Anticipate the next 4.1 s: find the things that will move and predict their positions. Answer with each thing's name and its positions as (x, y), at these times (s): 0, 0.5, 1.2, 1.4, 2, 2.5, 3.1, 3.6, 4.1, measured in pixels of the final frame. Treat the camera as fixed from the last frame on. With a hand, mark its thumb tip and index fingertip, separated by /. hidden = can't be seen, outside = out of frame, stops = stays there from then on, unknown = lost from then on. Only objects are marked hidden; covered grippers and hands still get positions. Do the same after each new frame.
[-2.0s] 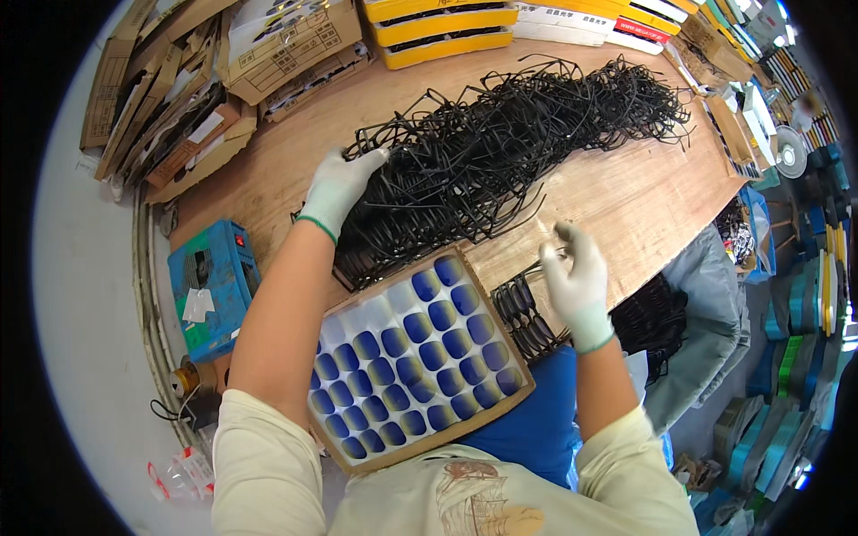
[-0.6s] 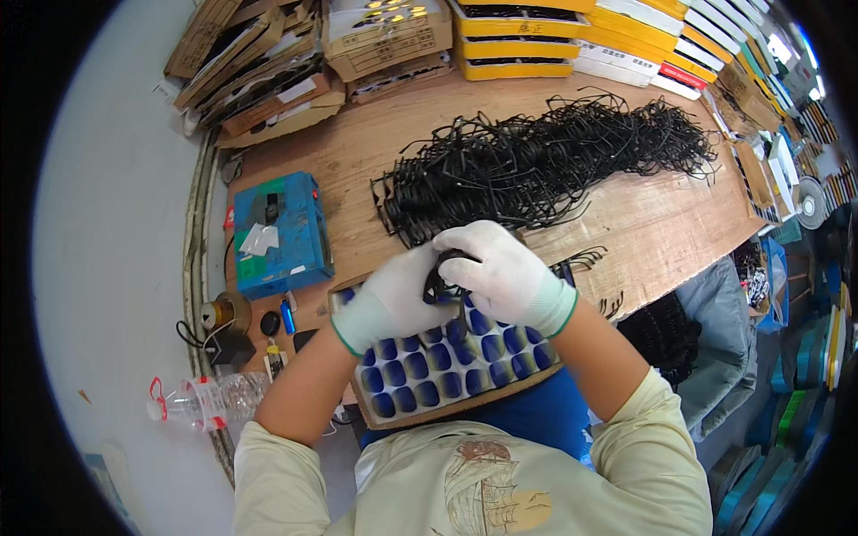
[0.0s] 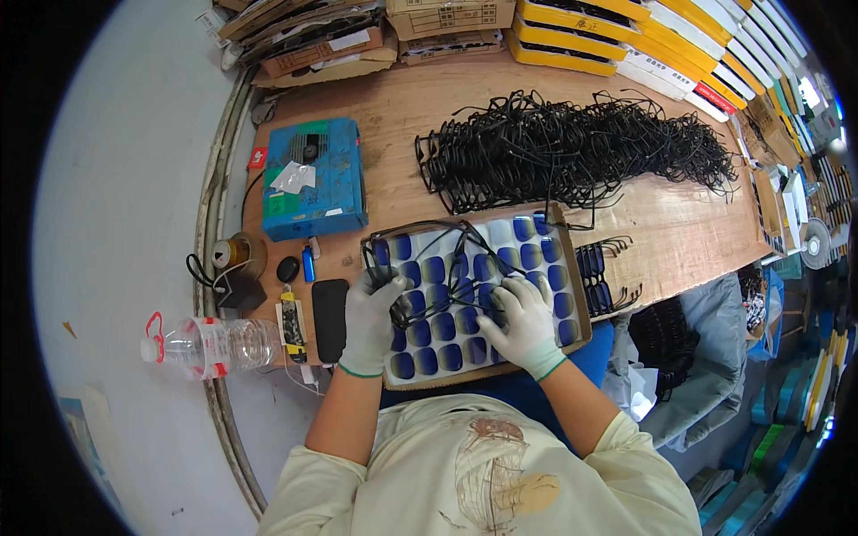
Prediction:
bunch of black eyeglass frames: (389, 284) (355, 332) (361, 344) (355, 343) (356, 339) (349, 328) (400, 319) (422, 315) (408, 318)
black eyeglass frame: (472, 255) (472, 255) (472, 255) (472, 255) (443, 295) (410, 307) hidden hidden hidden
black eyeglass frame: (563, 214) (563, 214) (563, 214) (563, 214) (563, 214) (563, 214) (559, 216) (486, 307) hidden
left hand: (399, 279)/(399, 275) (363, 331)/(364, 321) (367, 351)/(370, 321) (364, 350)/(368, 318) (374, 339)/(378, 321) (362, 330)/(362, 304) (410, 331)/(402, 301) (428, 320)/(432, 296) (415, 325)/(418, 306)
right hand: (486, 317)/(500, 292) (466, 318)/(467, 312) (446, 287)/(452, 291) (451, 307)/(450, 315) (451, 319)/(446, 305) (430, 318)/(424, 309) (549, 234)/(556, 230) (510, 284)/(492, 280) (500, 310)/(529, 282)

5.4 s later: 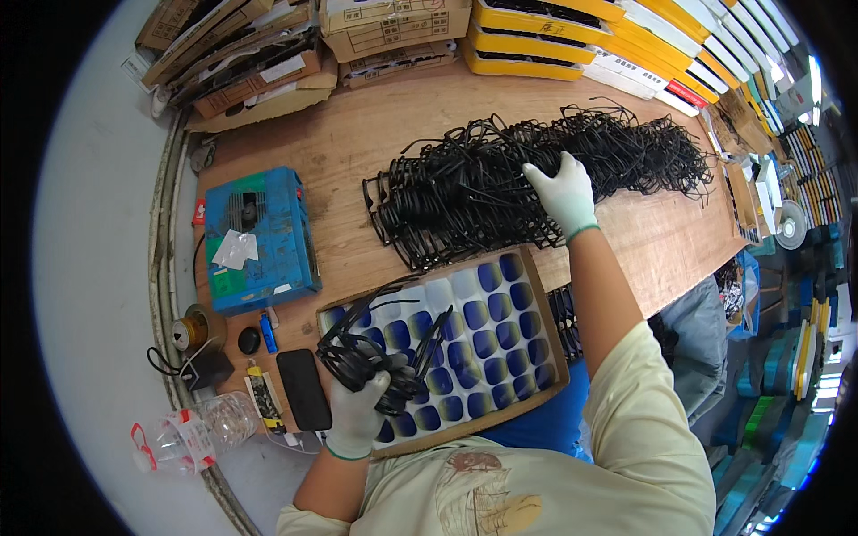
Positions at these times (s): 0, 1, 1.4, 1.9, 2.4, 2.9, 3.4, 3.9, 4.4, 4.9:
bunch of black eyeglass frames: (375, 362) (359, 370) (410, 397) (405, 361) (388, 347) (374, 332) (363, 315) (362, 297) (359, 305) (368, 325)
left hand: (383, 378)/(372, 352) (367, 380)/(359, 353) (413, 412)/(421, 379) (399, 380)/(409, 347) (376, 368)/(396, 318) (370, 353)/(381, 306) (356, 332)/(372, 281) (347, 322)/(364, 269) (345, 331)/(362, 273) (356, 347)/(374, 298)
right hand: (532, 167)/(563, 159) (663, 182)/(640, 192) (435, 391)/(449, 381) (481, 197)/(495, 205) (520, 162)/(510, 169) (613, 152)/(615, 147) (417, 305)/(411, 297) (535, 186)/(512, 194) (590, 190)/(579, 171) (530, 183)/(529, 162)

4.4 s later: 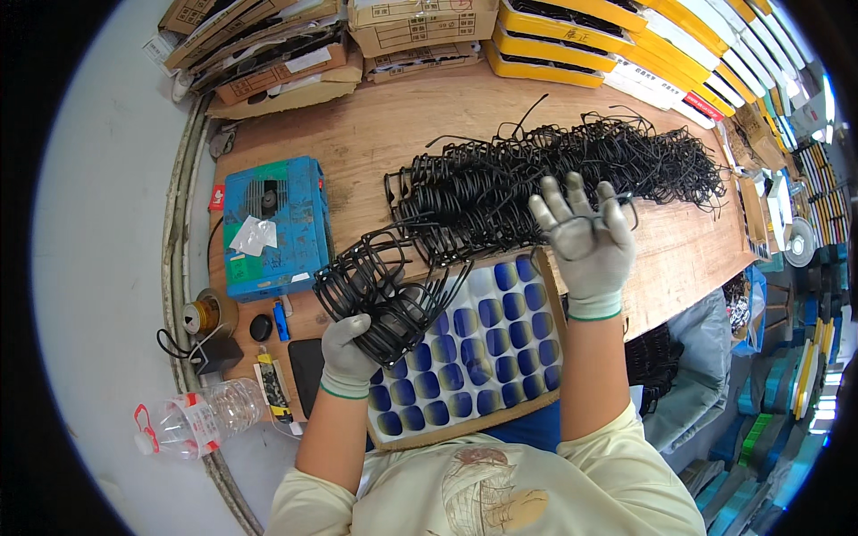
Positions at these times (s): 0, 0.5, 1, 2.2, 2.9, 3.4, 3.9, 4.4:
bunch of black eyeglass frames: (378, 297) (386, 317) (391, 317) (388, 345) (426, 346) (408, 350) stops
left hand: (363, 322)/(382, 266) (373, 339)/(392, 291) (374, 339)/(396, 283) (350, 370)/(396, 294) (414, 382)/(454, 321) (378, 370)/(427, 311) (380, 374)/(434, 307) (374, 371)/(429, 311)
right hand: (610, 197)/(600, 178) (550, 187)/(550, 166) (538, 261)/(551, 256) (521, 353)/(503, 334) (450, 319)/(460, 319) (466, 329)/(466, 317) (464, 327)/(462, 327) (472, 288)/(473, 280)

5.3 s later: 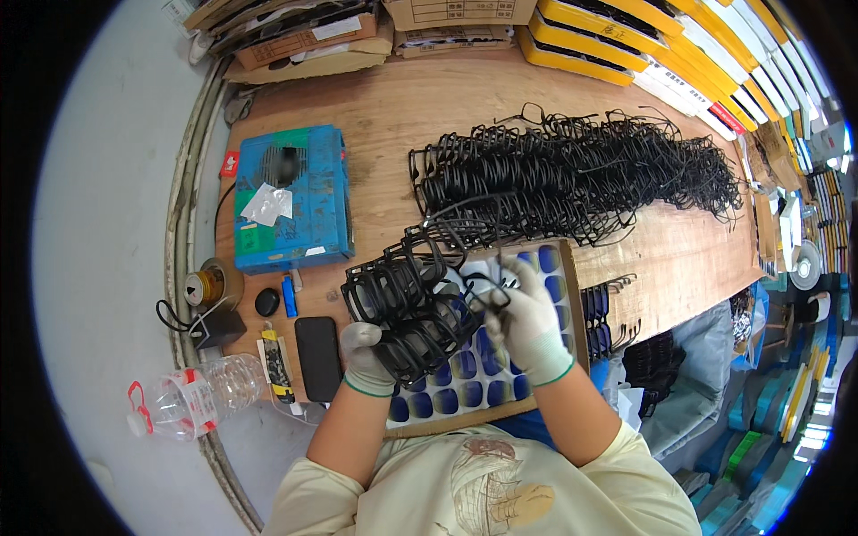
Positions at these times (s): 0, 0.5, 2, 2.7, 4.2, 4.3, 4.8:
bunch of black eyeglass frames: (405, 311) (417, 331) (484, 185) (473, 191) (482, 177) stops
black eyeglass frame: hidden hidden hidden hidden (643, 76) (637, 105) (624, 199)
black eyeglass frame: hidden hidden hidden (612, 182) (654, 229) (682, 225) (617, 213)
left hand: (370, 332)/(427, 271) (385, 353)/(434, 287) (461, 166)/(490, 147) (442, 186)/(417, 180) (625, 87)/(601, 94) (633, 140)/(613, 135) (598, 281)/(598, 221)
right hand: (499, 293)/(497, 260) (500, 319)/(532, 282) (595, 166)/(590, 161) (598, 180)/(615, 170) (659, 222)/(657, 213) (674, 227)/(674, 215) (615, 208)/(608, 193)

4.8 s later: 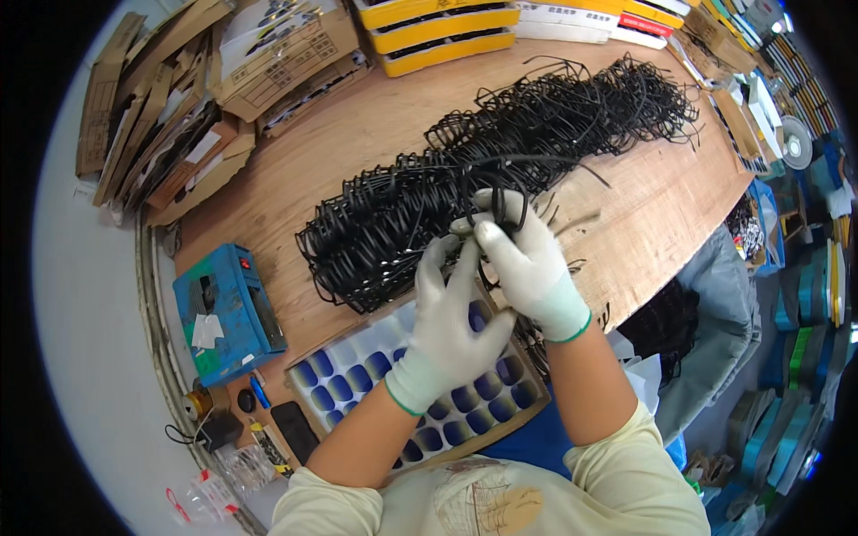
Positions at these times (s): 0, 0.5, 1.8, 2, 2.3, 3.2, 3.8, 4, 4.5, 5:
black eyeglass frame: (496, 201) (422, 172) hidden hidden hidden hidden hidden hidden hidden hidden
black eyeglass frame: (493, 221) (422, 178) hidden hidden hidden hidden hidden hidden hidden hidden
small bunch of black eyeglass frames: hidden hidden hidden hidden hidden hidden hidden (601, 97) (655, 95) (607, 167)
left hand: (496, 311)/(467, 244) (286, 284)/(283, 275) (370, 242)/(356, 219) (368, 255)/(370, 225) (373, 256)/(371, 205) (326, 307)/(337, 284) (299, 278)/(310, 276) (300, 279)/(311, 278) (286, 288)/(298, 282) (385, 317)/(374, 280)
right hand: (482, 220)/(477, 201) (406, 179)/(437, 192) (393, 301)/(385, 281) (407, 311)/(400, 298) (480, 207)/(457, 211) (445, 160)/(464, 168) (561, 116)/(581, 91) (585, 107)/(595, 106) (663, 99)/(651, 109) (624, 185)/(601, 191)

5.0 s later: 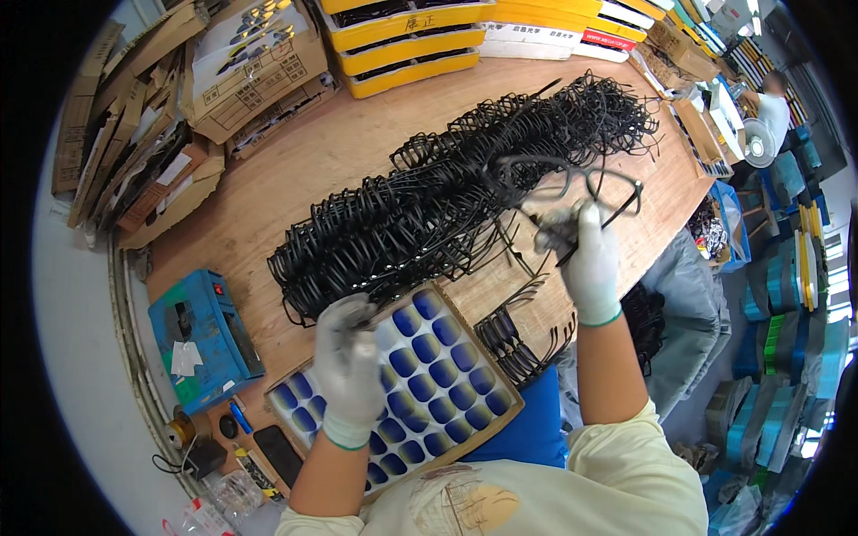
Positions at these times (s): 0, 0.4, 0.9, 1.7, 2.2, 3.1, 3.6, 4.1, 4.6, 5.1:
small bunch of black eyeglass frames: (570, 188) (443, 315) (375, 341) (323, 365) (332, 364) (385, 385) (380, 385) (384, 385) (433, 356) (411, 180)
black eyeglass frame: hidden (522, 246) (522, 246) (515, 251) (535, 230) (409, 405) hidden hidden hidden hidden
left hand: (366, 339)/(352, 303) (417, 335)/(401, 336) (364, 341)/(365, 306) (328, 366)/(318, 340) (339, 364)/(337, 342) (396, 409)/(392, 376) (352, 381)/(357, 361) (382, 390)/(373, 347) (420, 416)/(358, 350) (278, 293)/(283, 302)
right hand: (586, 205)/(565, 211) (484, 301)/(491, 294) (445, 314)/(434, 301) (522, 226)/(529, 238) (529, 221)/(531, 212) (407, 406)/(400, 383) (410, 385)/(399, 375) (377, 413)/(354, 366) (425, 333)/(433, 300) (393, 182)/(426, 164)

